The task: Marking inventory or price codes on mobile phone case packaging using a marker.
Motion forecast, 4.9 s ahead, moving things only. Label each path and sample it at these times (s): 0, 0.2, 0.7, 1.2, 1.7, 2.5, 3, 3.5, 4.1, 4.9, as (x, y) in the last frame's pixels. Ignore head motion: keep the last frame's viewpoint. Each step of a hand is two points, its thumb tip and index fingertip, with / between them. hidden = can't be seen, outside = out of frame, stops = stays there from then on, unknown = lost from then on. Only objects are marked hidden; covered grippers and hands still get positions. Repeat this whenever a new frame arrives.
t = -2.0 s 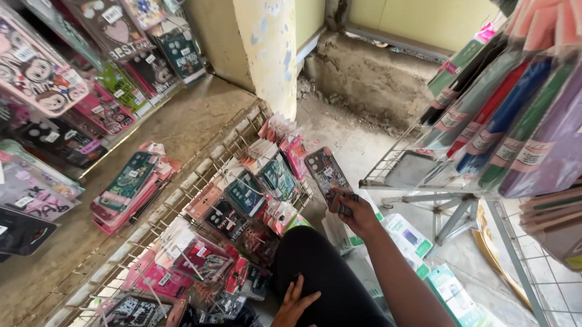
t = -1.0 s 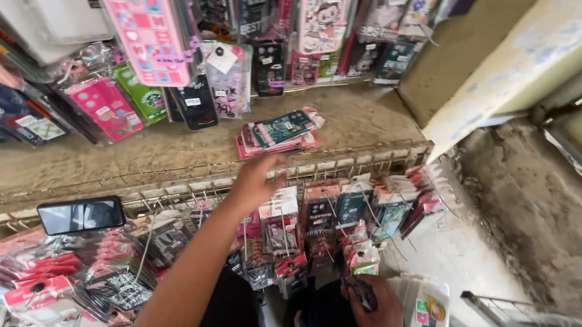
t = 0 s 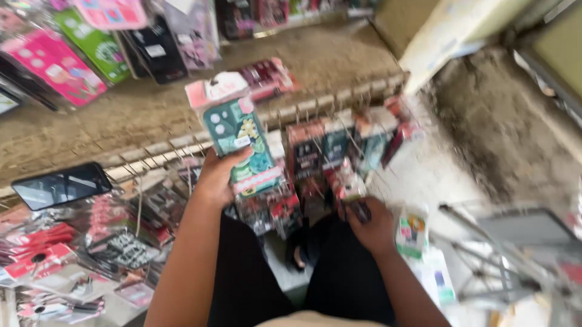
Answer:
teal floral phone case in packaging: (238, 141) (255, 197) (257, 219) (272, 230) (293, 250) (293, 245) (285, 242) (276, 243) (268, 237) (275, 241)
small patterned cloth: (358, 211) (362, 218) (291, 285) (293, 288) (316, 266) (334, 240) (323, 264) (342, 224) outside (300, 280)
left hand: (251, 153)/(244, 140) (267, 211)/(260, 203) (243, 212)/(267, 207) (256, 232)/(262, 214) (284, 247)/(284, 215) (296, 274)/(296, 240) (289, 252)/(282, 225) (266, 237)/(288, 223) (261, 214)/(268, 198) (278, 221)/(273, 218)
right hand: (348, 210)/(359, 204) (349, 216)/(357, 209) (281, 289)/(281, 270) (281, 285)/(282, 270) (294, 268)/(298, 257) (317, 239)/(319, 230) (306, 273)/(305, 267) (322, 225)/(325, 217) outside (287, 270)/(285, 264)

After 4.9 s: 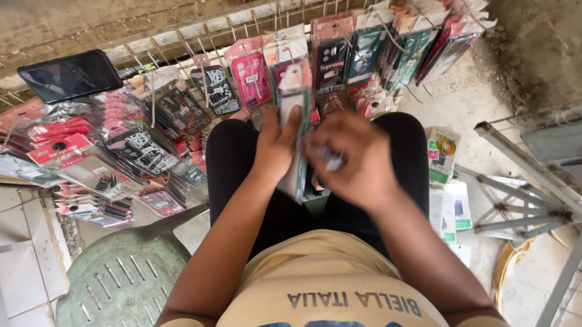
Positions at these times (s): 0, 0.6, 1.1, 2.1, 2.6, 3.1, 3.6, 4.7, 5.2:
teal floral phone case in packaging: (296, 134) (296, 127) (308, 155) (290, 145) (283, 127) (435, 72) (456, 87) (438, 58) (438, 58)
small patterned cloth: (326, 157) (305, 170) (327, 134) (302, 172) (325, 192) (447, 125) (462, 123) (314, 154) (317, 143)
left hand: (301, 107)/(294, 111) (280, 111)/(280, 98) (308, 133)/(315, 113) (290, 114)/(282, 105) (280, 99)/(266, 102) (317, 162)/(322, 157) (299, 183)/(297, 180) outside outside
right hand: (312, 148)/(311, 138) (302, 163)/(300, 158) (313, 123)/(318, 116) (293, 170)/(294, 166) (315, 205)/(309, 185) (442, 125)/(447, 108) (460, 116)/(462, 108) (314, 158)/(314, 150) (314, 149)/(316, 142)

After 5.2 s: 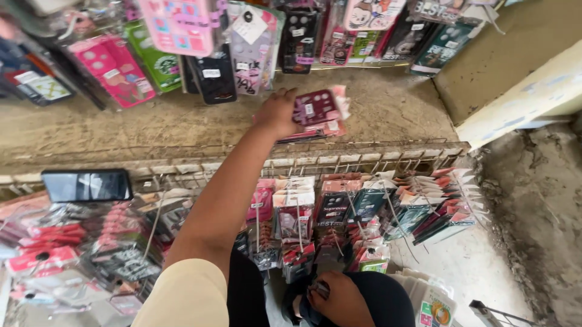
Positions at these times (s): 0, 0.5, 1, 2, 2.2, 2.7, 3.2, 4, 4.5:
maroon phone case in packaging: (314, 108) (302, 258) (251, 288) (279, 291) (283, 305) (288, 315) (296, 313) outside (299, 298)
small patterned cloth: (318, 290) (323, 307) outside outside outside outside outside outside outside
left hand: (299, 131)/(295, 89) (301, 278)/(297, 253) (243, 315)/(264, 294) (261, 304)/(281, 284) (275, 317)/(290, 283) outside/(295, 293) outside/(296, 292) outside/(312, 296) outside/(310, 312)
right hand: (314, 296)/(317, 287) (314, 295)/(323, 285) outside/(321, 320) outside outside outside outside outside outside

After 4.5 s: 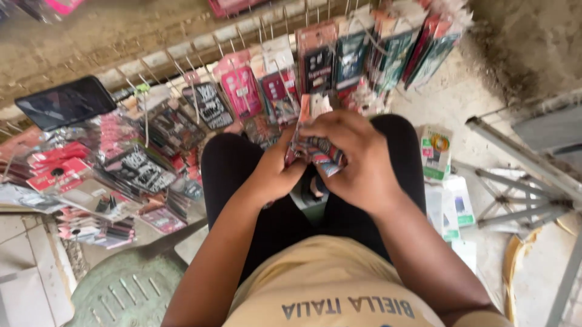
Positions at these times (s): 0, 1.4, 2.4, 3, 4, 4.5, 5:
maroon phone case in packaging: (300, 138) (274, 131) (290, 169) (292, 159) (280, 149) (386, 85) (439, 86)
small patterned cloth: (320, 153) (287, 192) (311, 135) (339, 134) (301, 184) (401, 116) (450, 98)
left hand: (304, 161)/(310, 134) (268, 99)/(268, 109) (285, 124)/(308, 128) (295, 140)/(290, 143) (290, 107)/(265, 95) (333, 139)/(318, 97) (307, 194)/(311, 189)
right hand: (316, 143)/(308, 123) (289, 195)/(279, 178) (300, 131)/(299, 118) (324, 136)/(329, 133) (293, 192)/(294, 179) (385, 121)/(388, 108) (440, 102)/(444, 92)

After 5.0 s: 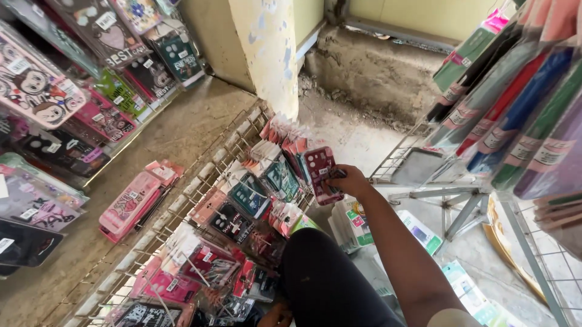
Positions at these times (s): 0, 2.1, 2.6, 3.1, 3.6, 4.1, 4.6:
maroon phone case in packaging: (321, 174) (307, 157) stops
light pink phone case in packaging: (133, 200) (133, 200) (136, 202) (112, 200) outside (216, 307) (223, 320)
small patterned cloth: (336, 176) hidden hidden (116, 203) (170, 271) outside outside
right hand: (331, 183)/(329, 174) (130, 199)/(107, 196) (141, 211)/(116, 201) (124, 211)/(102, 187) (286, 323)/(251, 317) outside outside

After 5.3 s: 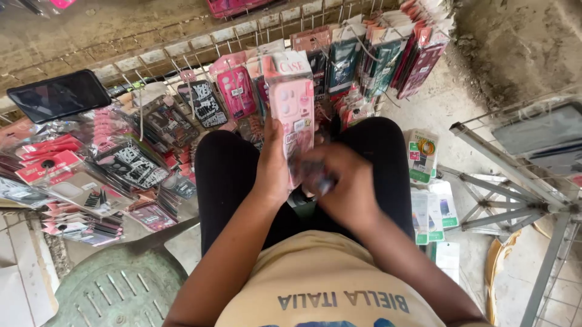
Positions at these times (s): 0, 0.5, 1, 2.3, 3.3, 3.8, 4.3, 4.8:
light pink phone case in packaging: (294, 120) (287, 128) (275, 122) (308, 146) (277, 144) (276, 160) (265, 137) (283, 145)
small patterned cloth: (313, 175) (315, 155) (291, 184) (351, 127) (337, 120) (285, 136) (300, 173) (295, 159)
left hand: (268, 122)/(275, 104) (268, 122)/(275, 103) (254, 122)/(266, 110) (308, 170)/(308, 142) (259, 131)/(274, 115) (280, 127)/(287, 132) (266, 124)/(266, 119) (267, 121)/(289, 121)
right hand: (305, 176)/(299, 157) (302, 166)/(301, 147) (284, 181)/(282, 163) (331, 134)/(328, 121) (312, 130)/(312, 117) (288, 141)/(270, 124) (299, 179)/(288, 166) (291, 153)/(282, 143)

